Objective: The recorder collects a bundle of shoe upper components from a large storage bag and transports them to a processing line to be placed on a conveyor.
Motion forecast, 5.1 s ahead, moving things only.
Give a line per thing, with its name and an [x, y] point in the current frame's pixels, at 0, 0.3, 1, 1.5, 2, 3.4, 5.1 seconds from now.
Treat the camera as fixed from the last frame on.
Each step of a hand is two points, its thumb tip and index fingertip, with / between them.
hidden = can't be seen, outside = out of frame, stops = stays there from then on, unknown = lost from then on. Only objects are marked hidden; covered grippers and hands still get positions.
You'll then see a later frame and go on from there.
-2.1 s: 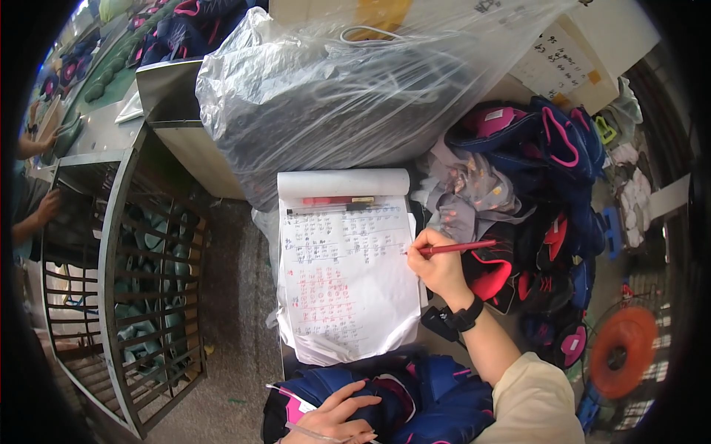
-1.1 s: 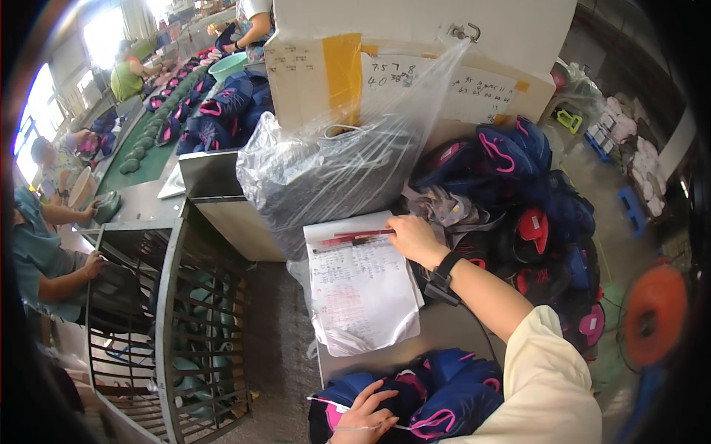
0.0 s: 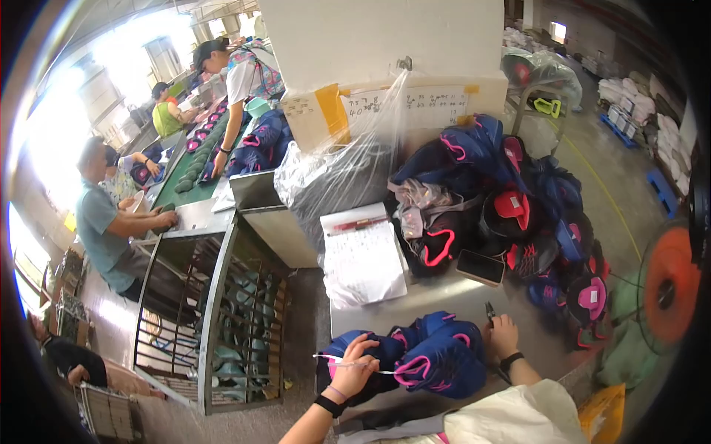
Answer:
bundle of navy and pink shoe uppers: [411, 355] [405, 366] outside outside [155, 439] outside [120, 392]
small black thread snips: [490, 314] [481, 317] [463, 400] [209, 431] hidden hidden [103, 361]
white tie strap: [339, 361] [338, 380] outside outside outside hidden [110, 364]
left hand: [377, 364]/[376, 367] [385, 386]/[380, 387] outside outside outside outside [145, 433]/[144, 434]
right hand: [489, 331]/[494, 321] [488, 323]/[492, 316] [455, 411]/[458, 402] [211, 437]/[213, 437] outside/[152, 442] outside [101, 362]/[105, 366]

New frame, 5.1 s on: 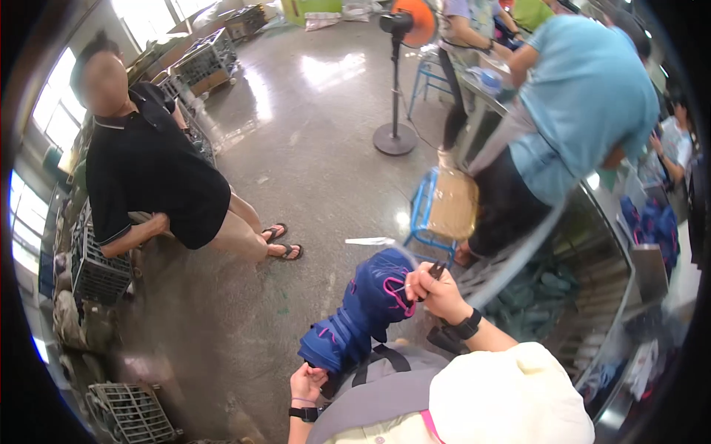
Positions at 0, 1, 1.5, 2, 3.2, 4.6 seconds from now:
bundle of navy and pink shoe uppers: [358, 311] [288, 20] [296, 6] outside outside outside
small black thread snips: [432, 274] hidden hidden [361, 16] hidden [345, 13]
white tie strap: [372, 241] hidden hidden [368, 18] [482, 19] [358, 7]
left hand: [301, 363]/[306, 371] [277, 80]/[279, 79] [280, 55]/[284, 57] [304, 31]/[306, 33] [493, 8]/[493, 10] outside
right hand: [423, 270]/[420, 283] [340, 74]/[330, 77] [326, 32]/[323, 35] [355, 16]/[354, 16] [488, 16]/[488, 18] [351, 14]/[351, 14]

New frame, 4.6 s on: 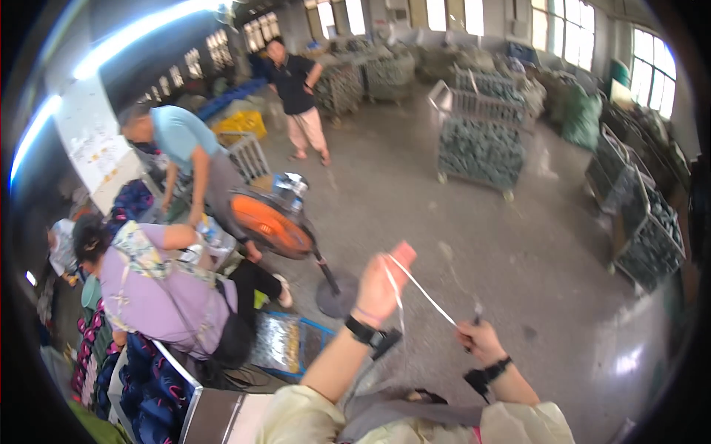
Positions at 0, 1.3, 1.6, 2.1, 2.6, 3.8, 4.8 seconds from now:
small black thread snips: [477, 317] [397, 172] [363, 153] [318, 130] hidden [238, 110] hidden
white tie strap: [420, 289] [346, 148] [334, 135] [302, 128] [282, 121] [235, 114] [222, 121]
left hand: [377, 258]/[391, 259] [340, 115]/[337, 119] [330, 125]/[328, 128] [292, 119]/[290, 122] [276, 114]/[273, 116] [235, 114]/[235, 114] [219, 121]/[218, 123]
right hand: [464, 325]/[465, 329] [391, 174]/[393, 176] [339, 140]/[338, 146] [313, 132]/[315, 135] [287, 123]/[289, 126] [235, 112]/[236, 114] [225, 120]/[225, 120]

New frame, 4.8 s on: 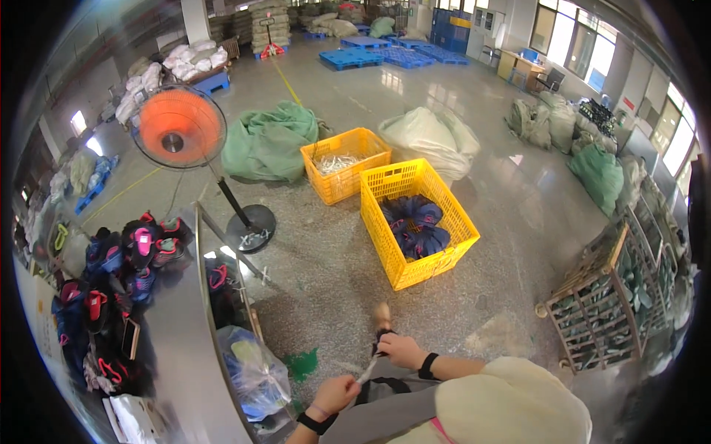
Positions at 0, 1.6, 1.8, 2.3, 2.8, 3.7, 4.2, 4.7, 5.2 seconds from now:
ring bundle of navy and pink shoe uppers: [414, 225] [414, 225] [403, 224] [405, 191] [327, 163] [174, 360] [152, 343] stops
left hand: [356, 384]/[350, 386] [314, 305]/[307, 307] [313, 302]/[303, 303] [309, 305]/[309, 315] [314, 329]/[313, 329] [270, 382]/[257, 395] [213, 370]/[190, 380] [204, 366]/[194, 381] [188, 344]/[186, 352]
right hand: [386, 349]/[385, 347] [405, 242]/[404, 245] [399, 246]/[399, 246] [418, 181]/[418, 176] [307, 112]/[311, 101] [237, 345]/[235, 339] [194, 324]/[192, 314] [219, 331]/[216, 337] [193, 305]/[175, 295]

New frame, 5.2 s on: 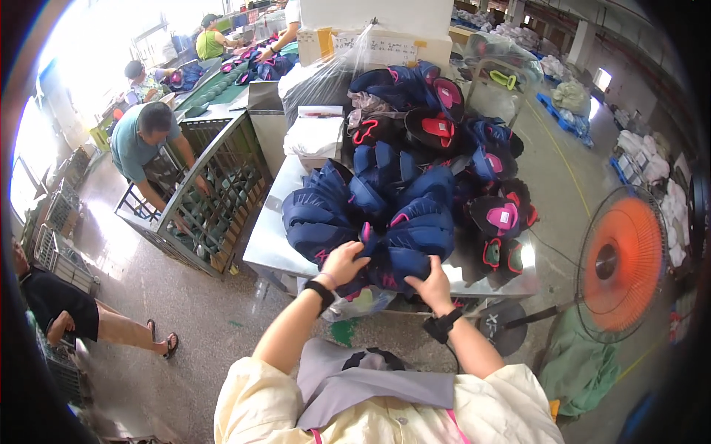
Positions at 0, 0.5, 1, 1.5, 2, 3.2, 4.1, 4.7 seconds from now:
ring bundle of navy and pink shoe uppers: [372, 220] [363, 213] [351, 206] [343, 186] [347, 198] [341, 200] stops
left hand: [367, 259]/[359, 252] [323, 258]/[314, 246] [286, 255]/[284, 251] [328, 202]/[329, 192] [343, 208]/[344, 194] [356, 196]/[351, 200] [358, 194]/[356, 193] [359, 191]/[357, 182]
right hand: [410, 279]/[427, 258] [426, 257]/[442, 239] [431, 254]/[443, 242] [395, 150]/[390, 150] [376, 173]/[378, 168] [380, 179]/[367, 173] [365, 188]/[369, 188] [367, 176]/[365, 180]

